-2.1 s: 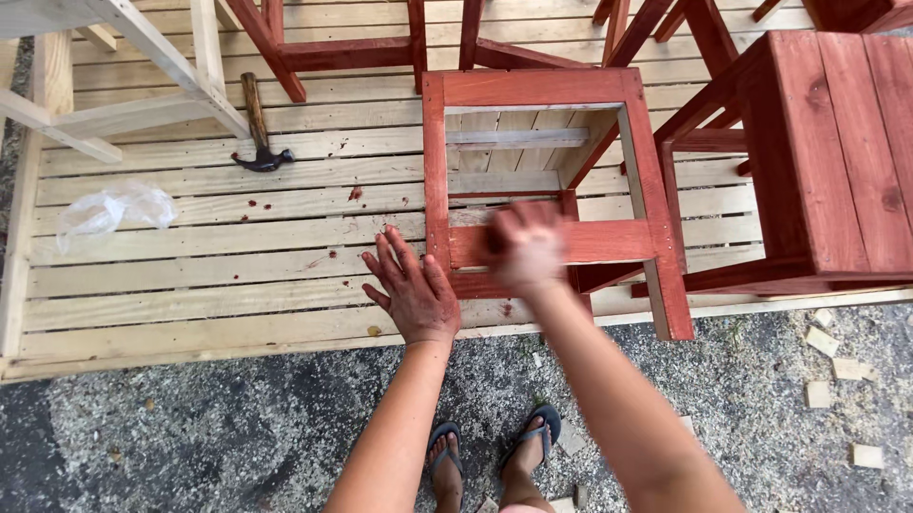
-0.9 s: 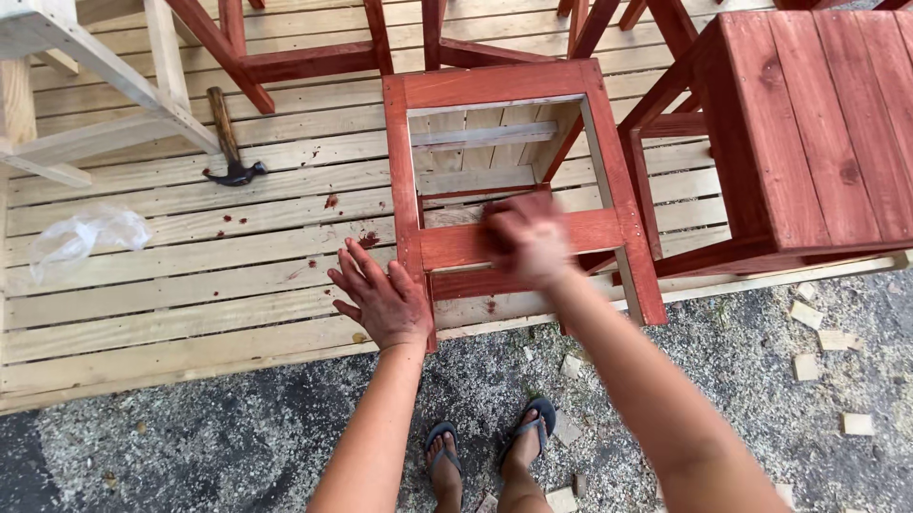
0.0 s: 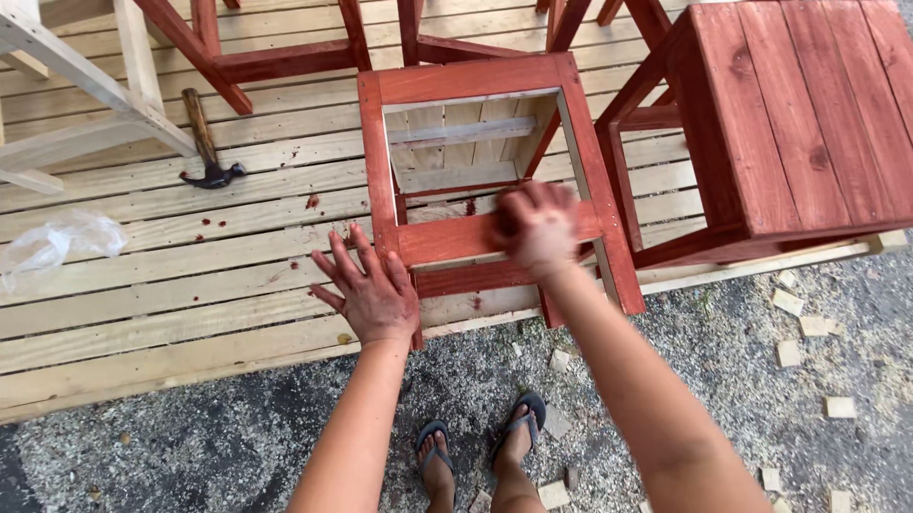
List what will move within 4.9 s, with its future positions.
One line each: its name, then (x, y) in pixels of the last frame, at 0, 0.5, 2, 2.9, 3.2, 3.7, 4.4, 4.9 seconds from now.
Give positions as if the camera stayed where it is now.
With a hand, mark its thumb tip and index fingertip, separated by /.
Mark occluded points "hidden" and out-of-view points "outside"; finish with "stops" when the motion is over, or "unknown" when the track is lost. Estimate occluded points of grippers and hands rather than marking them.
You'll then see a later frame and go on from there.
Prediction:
dark red stained rag: (518, 217) (616, 207) (618, 208) (564, 53) (585, 133) (646, 294) (523, 218) (466, 225)
left hand: (394, 256)/(353, 228) (403, 257)/(364, 226) (395, 210)/(350, 186) (381, 231)/(340, 207) (381, 220)/(342, 196) (392, 228)/(353, 208) (392, 254)/(357, 228) (393, 255)/(353, 227)
right hand: (492, 228)/(504, 204) (592, 201)/(607, 196) (593, 208)/(608, 198) (543, 61)/(563, 47) (566, 138)/(580, 128) (620, 290)/(639, 283) (490, 222)/(515, 208) (451, 249)/(452, 218)

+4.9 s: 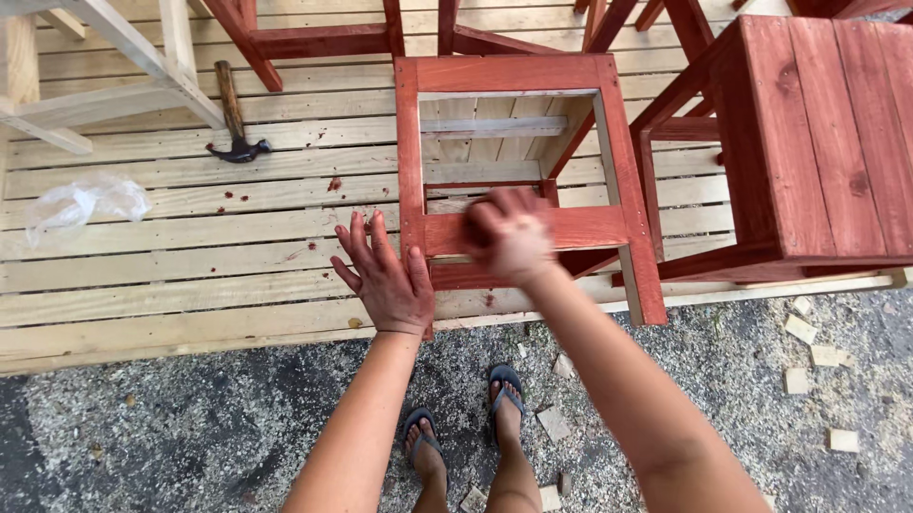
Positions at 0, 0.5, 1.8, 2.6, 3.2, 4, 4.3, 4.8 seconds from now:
dark red stained rag: (489, 224) (559, 218) (402, 76) (401, 273) (393, 294) (384, 101) (382, 60) (383, 133)
left hand: (415, 247)/(377, 215) (415, 244)/(378, 215) (249, 206)/(219, 195) (315, 213)/(286, 195) (311, 190)/(284, 173) (295, 164)/(271, 155) (281, 170)/(257, 161) (278, 177)/(254, 164)
right hand: (471, 246)/(476, 215) (534, 216)/(544, 206) (386, 101)/(398, 66) (382, 290)/(393, 264) (376, 307)/(383, 288) (368, 120)/(374, 91) (369, 81)/(374, 56) (370, 153)/(376, 121)

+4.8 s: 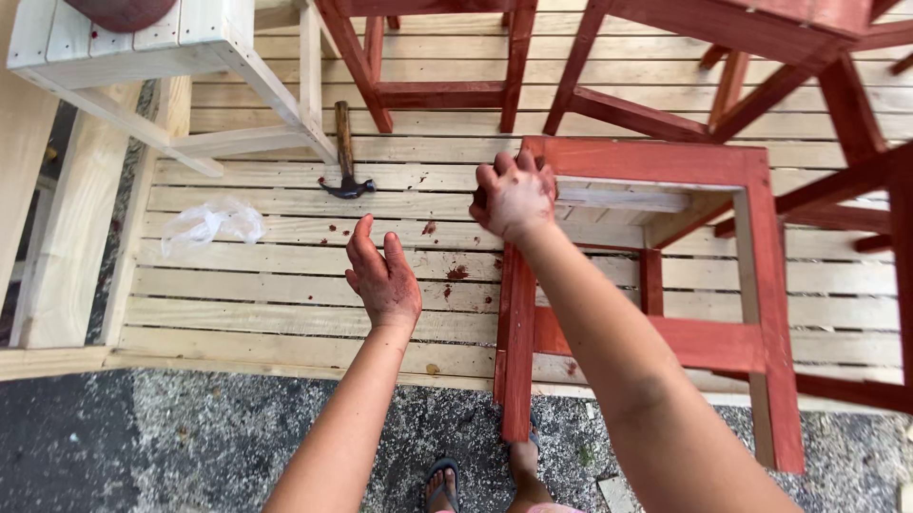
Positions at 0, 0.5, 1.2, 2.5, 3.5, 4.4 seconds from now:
dark red stained rag: (494, 194) (497, 335) (605, 360) (565, 373) (724, 141) (518, 241)
left hand: (392, 235)/(371, 218) (415, 281)/(395, 254) (599, 377)/(574, 305) (605, 162)/(498, 77) (596, 44)/(578, 70) (464, 182)/(487, 210)
right hand: (478, 213)/(488, 181) (472, 349)/(486, 324) (671, 345)/(625, 305) (695, 367)/(712, 325) outside/(802, 41) (547, 199)/(519, 197)

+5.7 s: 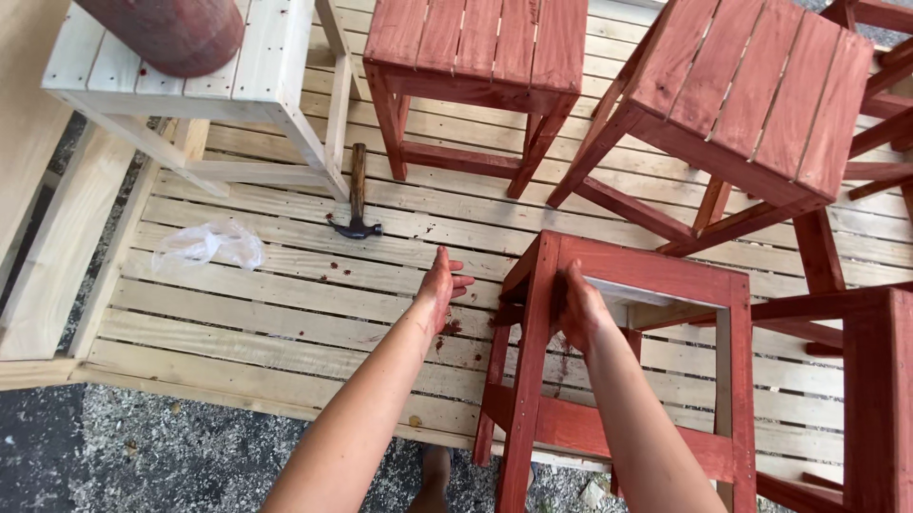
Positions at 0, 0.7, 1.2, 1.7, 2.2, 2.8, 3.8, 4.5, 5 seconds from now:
dark red stained rag: (549, 306) (546, 325) (542, 359) (536, 350) (535, 351) (537, 334) (532, 324) (526, 365) (538, 321)
left hand: (443, 243)/(467, 261) (443, 249)/(470, 269) (453, 245)/(481, 266) (441, 247)/(469, 267) (437, 250)/(463, 271) (422, 249)/(449, 270) (416, 250)/(443, 270) (448, 252)/(473, 276) (437, 250)/(464, 273)
right hand: (574, 259)/(550, 267) (558, 307)/(529, 310) (548, 331)/(521, 334) (548, 323)/(520, 326) (550, 322)/(517, 326) (558, 284)/(521, 289) (538, 250)/(519, 269) (506, 354)/(504, 368) (522, 294)/(509, 312)

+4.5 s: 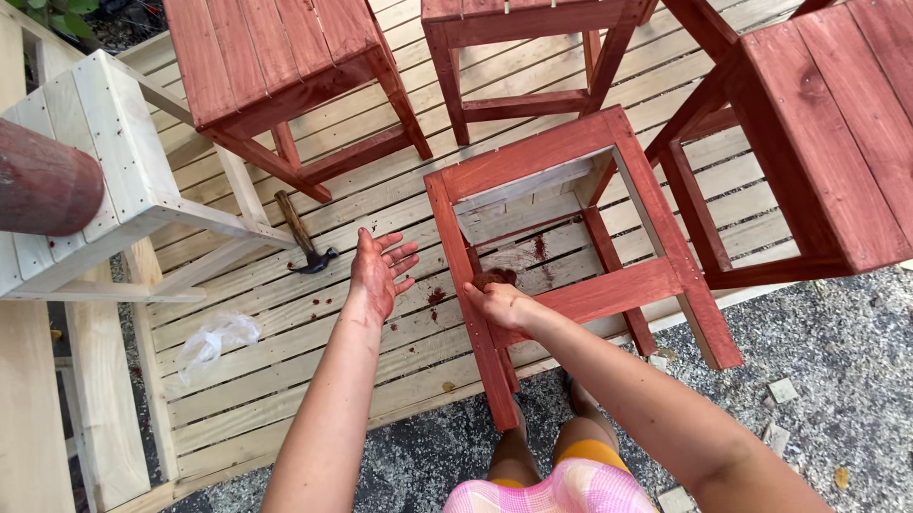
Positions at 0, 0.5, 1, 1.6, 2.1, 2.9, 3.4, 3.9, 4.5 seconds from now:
dark red stained rag: (494, 282) (483, 240) (487, 256) (486, 251) (494, 274) (482, 246) (478, 238) (491, 281) (486, 277)
left hand: (362, 229)/(403, 235) (351, 233)/(394, 238) (349, 219)/(393, 225) (346, 215)/(391, 222) (343, 218)/(388, 223) (341, 221)/(385, 226) (330, 229)/(373, 236) (339, 213)/(384, 220) (348, 211)/(393, 220)
right hand: (466, 283)/(482, 295) (450, 226)/(461, 247) (457, 272)/(478, 283) (454, 267)/(479, 279) (460, 275)/(476, 274) (461, 226)/(470, 234) (459, 212)/(459, 230) (473, 295)/(483, 298) (472, 297)/(495, 311)

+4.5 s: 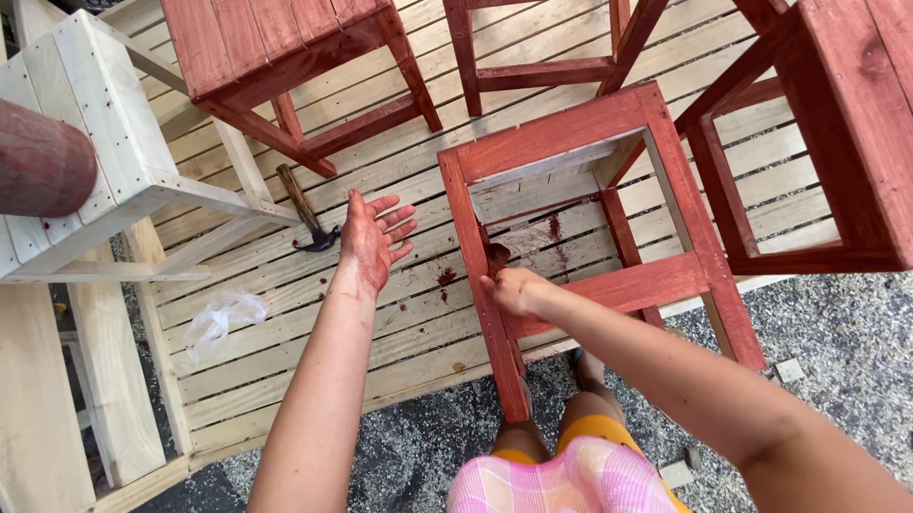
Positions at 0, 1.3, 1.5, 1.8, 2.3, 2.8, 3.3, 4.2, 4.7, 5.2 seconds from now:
dark red stained rag: (495, 258) (512, 273) (517, 262) (514, 259) (526, 265) (522, 261) (540, 256) (643, 233) (651, 232) (614, 235)
left hand: (353, 190)/(399, 200) (506, 254)/(521, 226) (514, 281)/(528, 242) (542, 275)/(516, 278) (542, 278)/(517, 294) (550, 263)/(517, 291) (603, 242)/(572, 269) (689, 235)/(649, 257) (697, 231)/(658, 262) (647, 227)/(617, 252)
right hand: (481, 279)/(503, 292) (496, 255)/(497, 274) (515, 245)/(513, 252) (553, 207)/(541, 224) (641, 178)/(614, 191) (634, 172)/(606, 186) (628, 174)/(600, 184) (729, 158)/(693, 165) (743, 151)/(703, 162) (723, 154)/(686, 166)

